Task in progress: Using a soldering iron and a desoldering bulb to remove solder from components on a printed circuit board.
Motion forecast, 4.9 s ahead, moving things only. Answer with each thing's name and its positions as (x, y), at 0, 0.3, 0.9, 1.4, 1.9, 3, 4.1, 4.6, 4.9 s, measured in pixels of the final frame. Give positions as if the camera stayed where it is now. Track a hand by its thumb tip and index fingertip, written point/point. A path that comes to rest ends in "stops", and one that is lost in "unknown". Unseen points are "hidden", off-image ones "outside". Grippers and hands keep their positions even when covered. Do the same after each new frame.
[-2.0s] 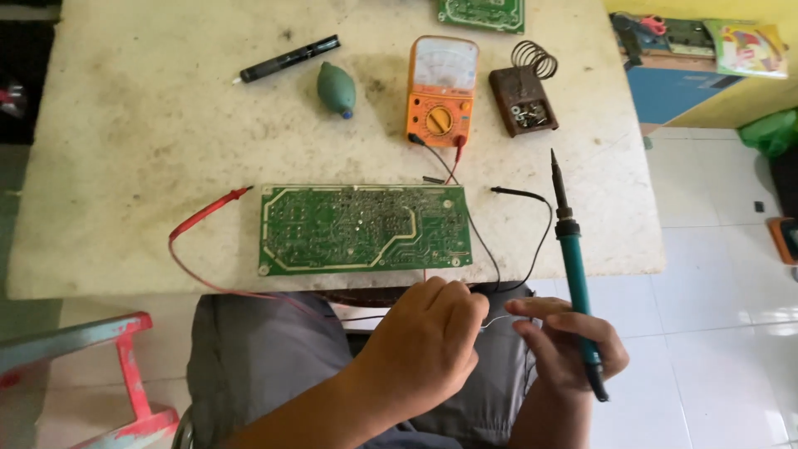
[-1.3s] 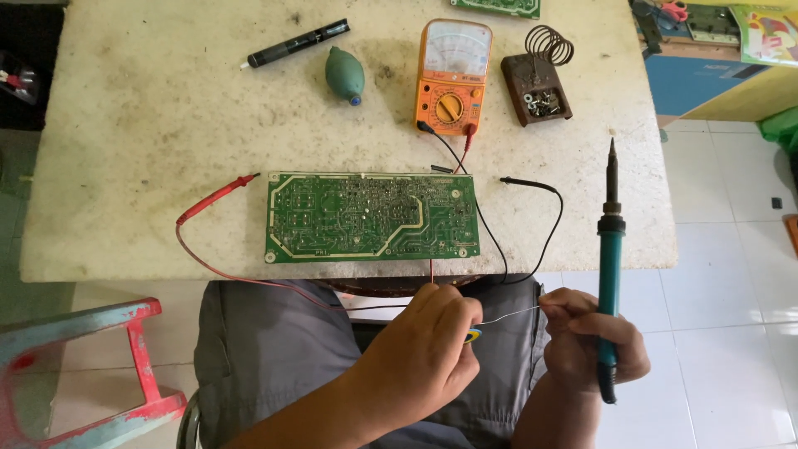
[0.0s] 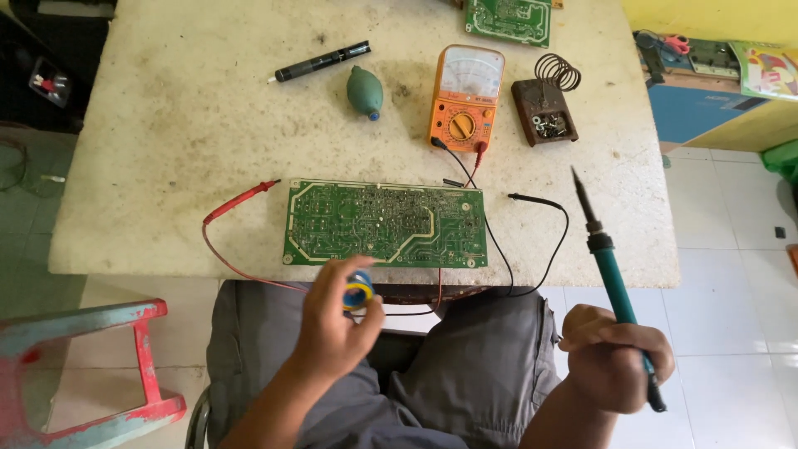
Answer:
teal soldering iron: (614, 284) (598, 277) (515, 260) (506, 234) (517, 240) (527, 254) (531, 246) (514, 219) (490, 219)
blue and yellow solder wire spool: (355, 292) (323, 279) (369, 295) (369, 254) (376, 238) (385, 219) (353, 225) stops
left hand: (377, 297)/(374, 267) (343, 280)/(332, 255) (389, 291)/(383, 281) (384, 239)/(380, 241) (395, 223)/(385, 226) (407, 206)/(400, 218) (374, 212)/(370, 221) (376, 212)/(373, 215) (376, 213)/(374, 216)
right hand: (618, 343)/(606, 346) (660, 337)/(631, 283) (532, 273)/(528, 259) (524, 243)/(524, 236) (540, 252)/(538, 246) (554, 262)/(548, 243) (557, 251)/(543, 238) (526, 219)/(517, 212) (494, 217)/(486, 213)

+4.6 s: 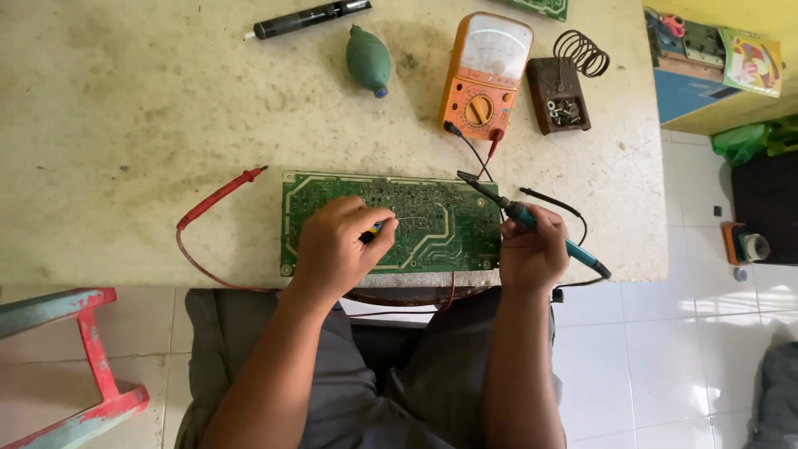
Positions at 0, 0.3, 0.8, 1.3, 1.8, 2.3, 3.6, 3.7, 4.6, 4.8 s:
teal soldering iron: (531, 221) (509, 222) (514, 238) (522, 245) (523, 245) (528, 254) (516, 252) stops
right hand: (543, 222)/(534, 213) (514, 220)/(505, 216) (509, 234)/(510, 228) (519, 241)/(518, 240) (518, 245)/(519, 243) (519, 252)/(522, 252) (506, 249)/(510, 250) stops

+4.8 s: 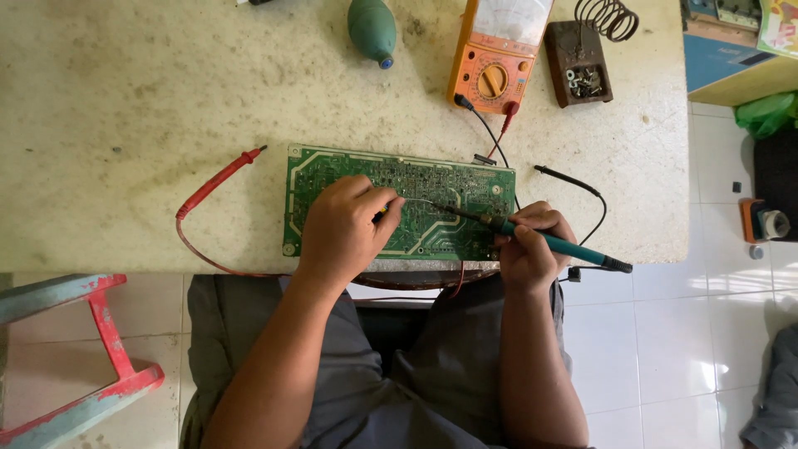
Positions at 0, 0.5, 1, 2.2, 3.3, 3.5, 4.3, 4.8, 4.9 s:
teal soldering iron: (527, 234) (527, 232) (527, 234) (528, 236) (526, 235) (525, 235) (515, 222) stops
left hand: (397, 198)/(392, 203) (396, 196)/(393, 204) (394, 197)/(390, 205) (396, 198)/(391, 204) (395, 195)/(392, 201) (394, 196)/(391, 202) (383, 195)/(379, 205) stops

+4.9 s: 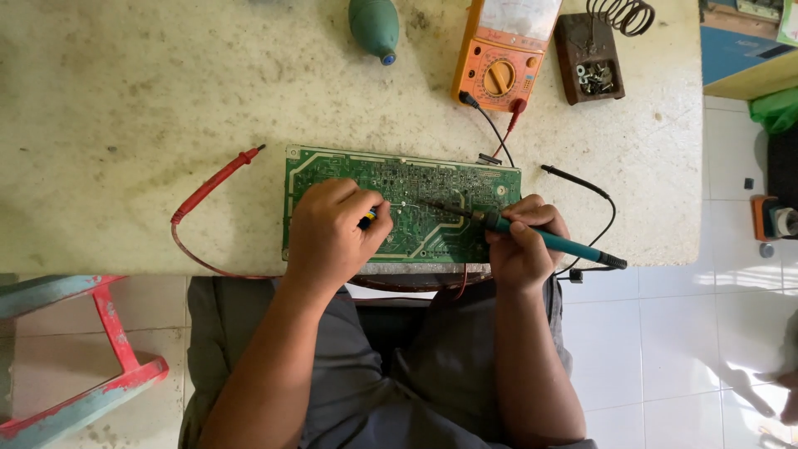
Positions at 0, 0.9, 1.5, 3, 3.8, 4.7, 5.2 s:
right hand: (513, 225)/(521, 228) (505, 233)/(515, 237) (504, 230)/(514, 237) (505, 234)/(514, 243) (506, 236)/(519, 245) stops

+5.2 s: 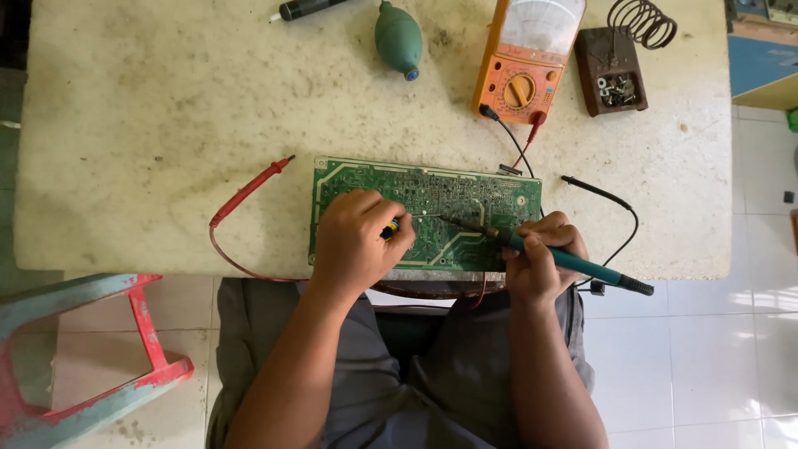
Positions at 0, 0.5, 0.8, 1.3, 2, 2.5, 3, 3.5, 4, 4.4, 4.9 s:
right hand: (526, 237)/(539, 250) (526, 240)/(540, 251) (526, 239)/(539, 252) (525, 239)/(539, 252) (537, 250)/(551, 256) (534, 245)/(547, 251) (530, 244)/(543, 252) (526, 241)/(540, 252) (538, 242)/(550, 250) stops

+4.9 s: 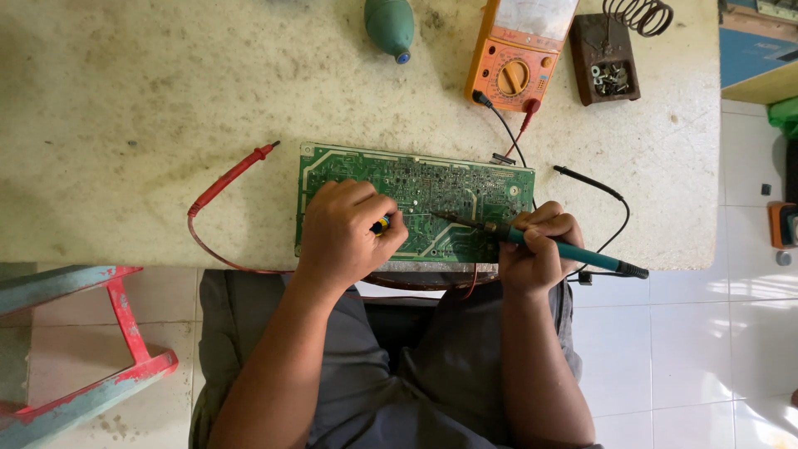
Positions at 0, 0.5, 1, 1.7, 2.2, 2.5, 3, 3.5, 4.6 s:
teal soldering iron: (535, 241) (534, 241) (535, 242) (534, 241) (534, 241) (535, 229) (539, 221) (523, 229) (522, 234)
blue and yellow solder wire spool: (380, 224) (381, 224) (380, 223) (381, 224) (380, 224) (362, 221) (355, 215) (359, 219) (361, 218)
left hand: (394, 212)/(392, 217) (394, 209)/(392, 216) (395, 209)/(391, 216) (394, 209)/(390, 216) (392, 211)/(391, 216) (383, 204)/(383, 216) (373, 200)/(371, 209) (375, 207)/(373, 218) (376, 207)/(372, 214)
right hand: (526, 235)/(539, 241) (525, 234)/(540, 242) (524, 235)/(539, 241) (525, 232)/(540, 240) (523, 233)/(538, 241) (530, 222)/(541, 229) (539, 212)/(538, 211) (513, 226)/(518, 226) (512, 235)/(517, 233)

